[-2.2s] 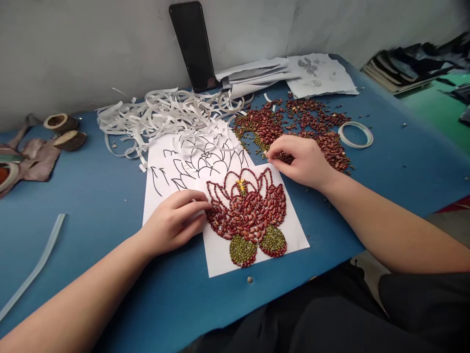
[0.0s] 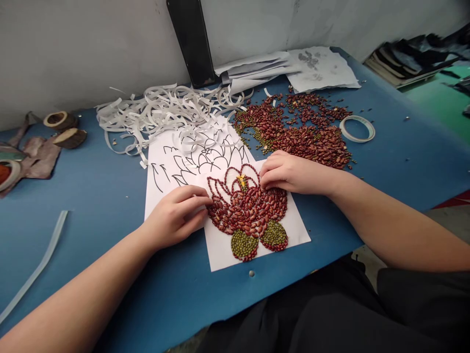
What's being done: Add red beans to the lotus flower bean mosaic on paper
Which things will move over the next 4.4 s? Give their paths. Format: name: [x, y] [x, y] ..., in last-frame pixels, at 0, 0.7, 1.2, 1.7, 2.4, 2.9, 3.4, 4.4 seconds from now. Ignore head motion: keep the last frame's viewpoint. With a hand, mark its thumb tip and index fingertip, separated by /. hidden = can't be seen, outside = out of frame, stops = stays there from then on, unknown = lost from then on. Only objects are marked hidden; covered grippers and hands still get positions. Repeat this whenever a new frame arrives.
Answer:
red bean: hidden hidden hidden hidden hidden [272, 140] [275, 141] [261, 187]
right hand: [263, 185]/[262, 191] [265, 182]/[262, 192] [265, 191]/[264, 193] [269, 192]/[269, 196] [269, 147]/[260, 152] [273, 142]/[270, 144] [273, 145]/[272, 143] [261, 186]/[263, 192]

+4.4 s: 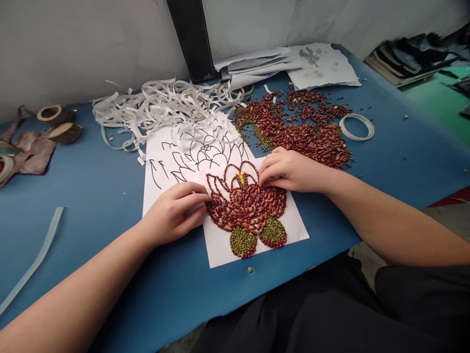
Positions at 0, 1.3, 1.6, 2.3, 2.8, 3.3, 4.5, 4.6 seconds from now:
right hand: [261, 183]/[262, 189] [271, 178]/[266, 187] [269, 185]/[264, 194] [268, 185]/[268, 192] [270, 182]/[264, 189] [270, 185]/[266, 193] [292, 136]/[285, 137] [290, 137]/[283, 137]

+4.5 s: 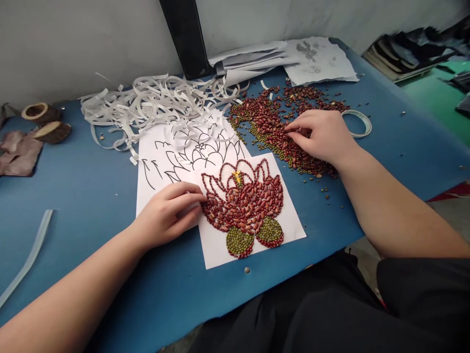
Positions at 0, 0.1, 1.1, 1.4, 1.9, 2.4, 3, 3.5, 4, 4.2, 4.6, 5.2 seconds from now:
red bean: [286, 131] [284, 131] [260, 178] [260, 177] hidden hidden hidden hidden hidden hidden hidden hidden
right hand: [289, 133]/[281, 135] [286, 135]/[279, 135] [263, 173]/[260, 183] [263, 172]/[260, 183] [263, 172]/[260, 183] [263, 170]/[261, 180] [262, 173]/[259, 184] stops

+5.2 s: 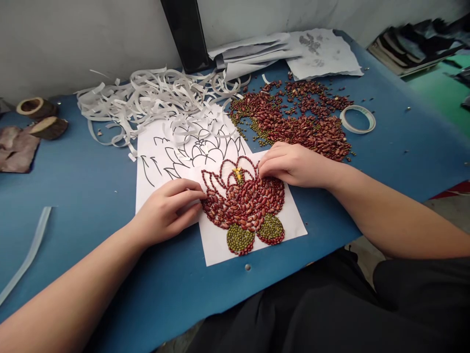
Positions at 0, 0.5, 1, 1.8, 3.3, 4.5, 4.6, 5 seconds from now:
red bean: hidden hidden hidden hidden [303, 126] [274, 160] [265, 168] [261, 166]
right hand: [264, 170]/[260, 181] [262, 175]/[261, 184] [265, 173]/[262, 180] [268, 168]/[262, 183] [312, 124]/[299, 129] [272, 162]/[274, 163] [266, 169]/[265, 171] [265, 166]/[259, 171]

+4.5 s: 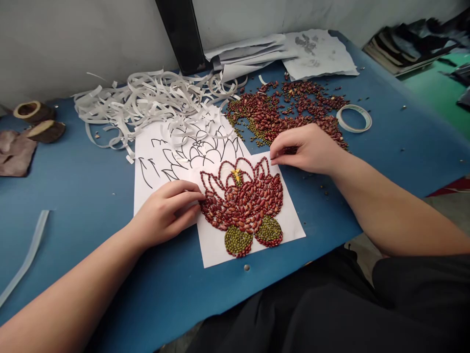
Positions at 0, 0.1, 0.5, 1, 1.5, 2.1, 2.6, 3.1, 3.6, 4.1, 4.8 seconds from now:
red bean: [271, 161] [263, 169] [259, 166] [261, 169] [261, 169] hidden hidden hidden hidden hidden hidden
right hand: [269, 162]/[271, 163] [263, 170]/[262, 171] [263, 167]/[257, 171] [263, 168]/[261, 174] [261, 168]/[260, 174] [261, 166]/[258, 172] [263, 166]/[259, 171] [264, 171]/[260, 177] [314, 118]/[304, 118] [281, 144]/[274, 145] [280, 141]/[274, 141]

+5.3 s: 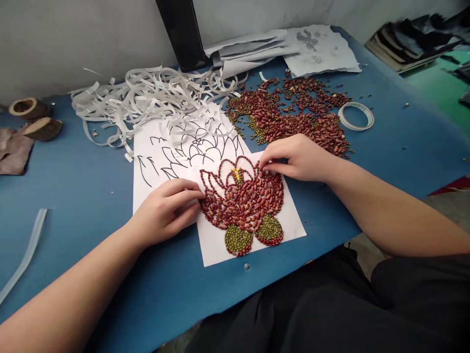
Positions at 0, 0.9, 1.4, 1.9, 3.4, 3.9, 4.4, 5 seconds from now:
red bean: hidden hidden hidden hidden [281, 124] [261, 149] [230, 162] [247, 157]
right hand: [263, 167]/[259, 173] [262, 177]/[259, 181] [264, 174]/[259, 180] [261, 169]/[258, 176] [283, 127]/[273, 128] [263, 151]/[257, 152] [233, 162]/[230, 163] [250, 159]/[249, 159]

